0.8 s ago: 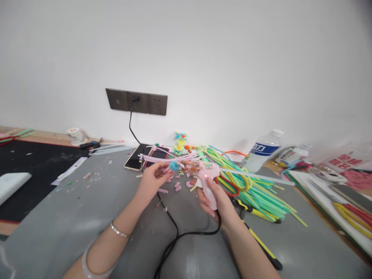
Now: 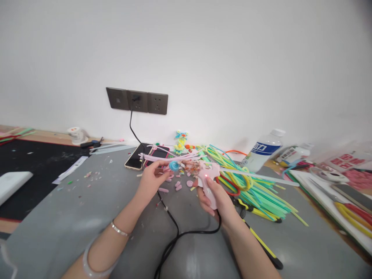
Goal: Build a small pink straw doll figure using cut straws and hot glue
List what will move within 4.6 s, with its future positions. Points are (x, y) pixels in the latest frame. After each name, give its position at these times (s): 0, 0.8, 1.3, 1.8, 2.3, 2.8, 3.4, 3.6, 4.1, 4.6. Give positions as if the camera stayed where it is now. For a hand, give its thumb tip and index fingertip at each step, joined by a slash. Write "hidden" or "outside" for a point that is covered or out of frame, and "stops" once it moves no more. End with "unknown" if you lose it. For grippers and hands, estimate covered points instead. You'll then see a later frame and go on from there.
pink hot glue gun: (207, 174) (206, 174) (206, 175) (206, 174) (220, 162) (101, 156) (92, 191) (91, 192) (96, 193) (96, 193)
left hand: (174, 172)/(171, 167) (173, 170)/(170, 166) (172, 170)/(169, 166) (172, 169)/(169, 165) (175, 172)/(173, 167) (174, 168)/(175, 164) (178, 172)/(178, 168) (178, 172)/(177, 168) (178, 172)/(176, 167) (182, 174)/(180, 173)
right hand: (206, 177)/(193, 186) (205, 178)/(193, 187) (205, 180)/(193, 190) (205, 178)/(194, 189) (227, 165)/(214, 179) (104, 174)/(118, 145) (99, 204)/(97, 178) (98, 203)/(96, 177) (212, 150)/(211, 144) (193, 169)/(196, 159)

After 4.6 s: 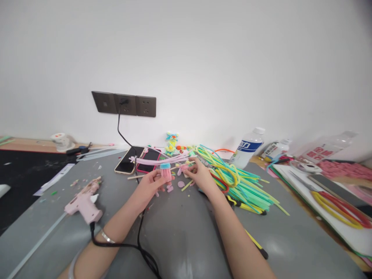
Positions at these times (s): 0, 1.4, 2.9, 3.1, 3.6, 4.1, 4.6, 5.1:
pink and cream straw doll torso: (184, 169) (189, 157) (170, 154) stops
right hand: (184, 171)/(187, 160) (191, 158)/(190, 158) (172, 151)/(171, 148) (172, 151)/(171, 149) (172, 152)/(171, 150) stops

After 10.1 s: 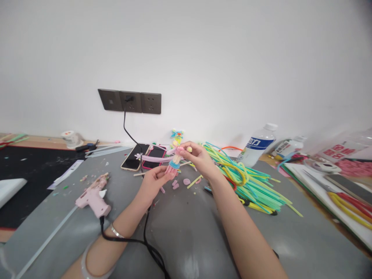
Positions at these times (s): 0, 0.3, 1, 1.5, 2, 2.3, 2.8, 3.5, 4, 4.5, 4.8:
right hand: (179, 152)/(179, 151) (179, 152)/(178, 151) (179, 151)/(179, 151) (179, 152)/(179, 151) (179, 152)/(178, 151) (180, 153)/(180, 151) (180, 155)/(180, 148) (177, 158)/(179, 154) (177, 159)/(181, 155) (179, 151)/(177, 148) (179, 152)/(179, 153)

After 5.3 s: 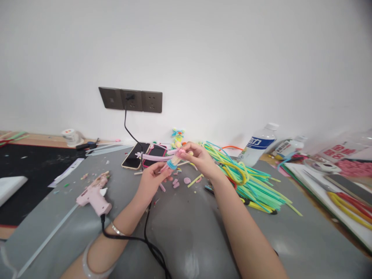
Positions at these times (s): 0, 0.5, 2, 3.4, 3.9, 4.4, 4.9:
pink straw doll skirt with blue band: (170, 167) (170, 168) (168, 163) (188, 163) (188, 167) stops
pink and cream straw doll torso: (178, 156) (179, 156) (166, 152) (187, 152) (185, 156) stops
small pink straw piece: (175, 181) (175, 181) (175, 181) (175, 181) (175, 181) (175, 181) (169, 173)
left hand: (173, 169)/(171, 166) (173, 170)/(171, 166) (170, 165)/(171, 162) (167, 166)/(166, 164) (162, 170)/(165, 169) (169, 177)/(172, 175) (176, 185)/(180, 188)
right hand: (179, 153)/(181, 154) (179, 155)/(182, 155) (167, 167)/(166, 162) (187, 162)/(191, 147) (185, 167)/(192, 149) (185, 161)/(191, 154) (188, 154)/(187, 152)

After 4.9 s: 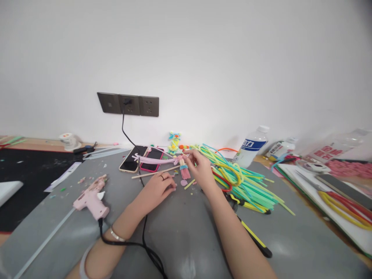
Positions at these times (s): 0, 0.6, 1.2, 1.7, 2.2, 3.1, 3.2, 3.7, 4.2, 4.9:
pink hot glue gun: (91, 198) (91, 198) (89, 196) (77, 186) (160, 143) (189, 160) (188, 160) (186, 160) (186, 159) (193, 159)
small pink straw piece: (167, 175) (160, 166) (158, 167) (167, 172) (169, 173) (172, 174) (173, 175) (173, 175) (172, 176) (167, 172)
left hand: (174, 187)/(177, 190) (165, 165)/(162, 166) (161, 165)/(161, 166) (170, 171)/(170, 170) (163, 165)/(163, 165) (174, 174)/(170, 177) (174, 174)/(170, 178) (175, 177)/(173, 176) (173, 176)/(171, 177) (169, 171)/(168, 171)
right hand: (184, 157)/(183, 155) (117, 204)/(118, 205) (84, 210)/(102, 179) (65, 210)/(89, 186) (166, 154)/(155, 161) (178, 172)/(181, 166) (177, 174)/(180, 166) (174, 174)/(180, 171) (174, 176)/(179, 172) (189, 164)/(191, 175)

